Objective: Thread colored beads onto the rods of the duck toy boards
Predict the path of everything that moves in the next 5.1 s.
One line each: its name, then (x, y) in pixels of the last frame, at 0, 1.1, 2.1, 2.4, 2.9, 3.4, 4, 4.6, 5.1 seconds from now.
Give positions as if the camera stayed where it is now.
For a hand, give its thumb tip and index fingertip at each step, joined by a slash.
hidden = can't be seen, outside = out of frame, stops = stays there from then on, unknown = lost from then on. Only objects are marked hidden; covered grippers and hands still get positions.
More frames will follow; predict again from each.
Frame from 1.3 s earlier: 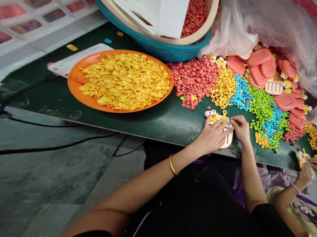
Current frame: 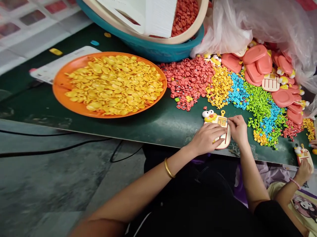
left hand: (224, 138)/(228, 133) (224, 140)/(228, 132) (225, 140)/(228, 129) (225, 141)/(225, 131) (229, 143)/(232, 131) (229, 145)/(231, 127) (229, 145)/(230, 125) (227, 147)/(230, 130) (227, 145)/(232, 126)
right hand: (230, 121)/(226, 121) (236, 112)/(234, 110) (228, 112)/(224, 113) (229, 126)/(225, 124) (244, 123)/(243, 122) (243, 115)/(240, 113) (241, 112)/(236, 110) (238, 111)/(237, 112) (245, 129)/(242, 127)

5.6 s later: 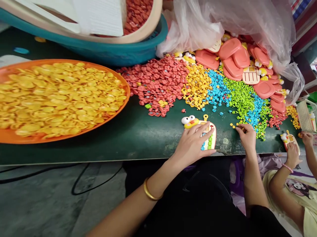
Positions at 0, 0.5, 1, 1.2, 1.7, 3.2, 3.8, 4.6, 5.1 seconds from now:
duck toy board: (203, 134) (201, 138) (202, 139) (202, 139) (204, 144) hidden hidden hidden hidden
duck toy board: (205, 59) (205, 59) (205, 59) (205, 59) (205, 59) (210, 62) (201, 141) (201, 139) (202, 137)
left hand: (213, 150)/(216, 130) (202, 134)/(200, 121) (196, 131)/(187, 115) (197, 133)/(189, 116) (200, 146)/(190, 141) (207, 63)/(201, 50) (202, 151)/(206, 139) (199, 148)/(202, 133) (198, 147)/(210, 135)
right hand: (236, 126)/(235, 126) (229, 124)/(229, 125) (215, 129)/(213, 130) (215, 129)/(214, 130) (218, 135)/(217, 128) (223, 134)/(231, 118) (186, 116)/(187, 114) (210, 133)/(204, 131) (224, 98)/(222, 99)

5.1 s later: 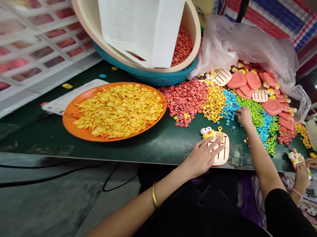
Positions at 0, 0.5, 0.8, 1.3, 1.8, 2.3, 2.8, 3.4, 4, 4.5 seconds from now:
left hand: (213, 155)/(225, 146) (216, 155)/(225, 145) (215, 153)/(217, 143) (214, 151)/(213, 151) (213, 152)/(216, 148) (213, 152)/(215, 150) (213, 153)/(217, 144) (215, 150)/(214, 142) (214, 151)/(213, 139) (214, 150)/(211, 143)
right hand: (237, 113)/(235, 114) (234, 122)/(234, 124) (227, 136)/(226, 136) (211, 120)/(209, 120) (226, 130)/(226, 132) (216, 138)/(209, 139) (208, 106)/(205, 107) (228, 132)/(223, 134) (218, 129)/(214, 128) (222, 129)/(221, 131)

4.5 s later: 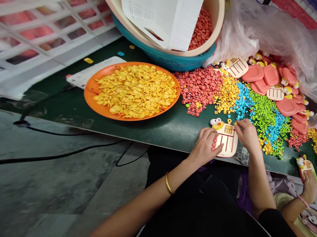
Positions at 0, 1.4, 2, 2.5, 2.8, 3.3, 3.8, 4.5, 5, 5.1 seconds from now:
duck toy board: (226, 139) (225, 138) (226, 138) (225, 138) (226, 139) (225, 136) (221, 135) (222, 135) (225, 135) (225, 136)
left hand: (221, 142)/(219, 135) (223, 144)/(230, 135) (226, 146)/(232, 137) (225, 145)/(224, 138) (225, 146)/(234, 139) (227, 146)/(233, 137) (224, 143)/(221, 139) (225, 144)/(224, 135) (226, 145)/(230, 132) (226, 144)/(232, 135)
right hand: (232, 123)/(230, 124) (236, 129)/(235, 130) (232, 114)/(230, 115) (231, 130)/(224, 128) (220, 110)/(218, 111) (235, 126)/(233, 126) (228, 134)/(223, 131) (233, 124)/(230, 124) (236, 117)/(234, 118) (238, 115)/(235, 117)

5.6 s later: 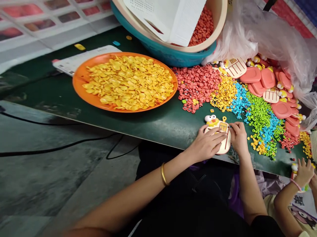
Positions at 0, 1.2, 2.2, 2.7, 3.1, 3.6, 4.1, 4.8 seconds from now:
left hand: (221, 143)/(229, 136) (222, 147)/(227, 136) (224, 147)/(231, 134) (225, 146)/(224, 137) (225, 146)/(232, 138) (227, 145)/(228, 134) (230, 147)/(232, 143) (229, 148)/(232, 143)
right hand: (232, 128)/(227, 125) (236, 128)/(232, 124) (237, 117)/(236, 118) (229, 131)/(226, 127) (253, 128)/(250, 127) (234, 133)/(230, 129) (248, 126)/(244, 124) (231, 129)/(228, 123)

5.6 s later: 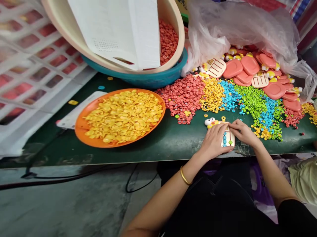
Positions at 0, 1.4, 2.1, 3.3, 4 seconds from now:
duck toy board: (222, 134) (222, 138) (221, 137) (225, 136) (225, 141)
left hand: (232, 146)/(229, 125) (232, 147)/(230, 128) (232, 144)/(227, 130) (232, 133)/(231, 137) (221, 144)/(211, 129)
right hand: (231, 128)/(224, 125) (242, 120)/(238, 118) (227, 124)/(225, 125) (234, 136)/(229, 134) (236, 131)/(231, 128)

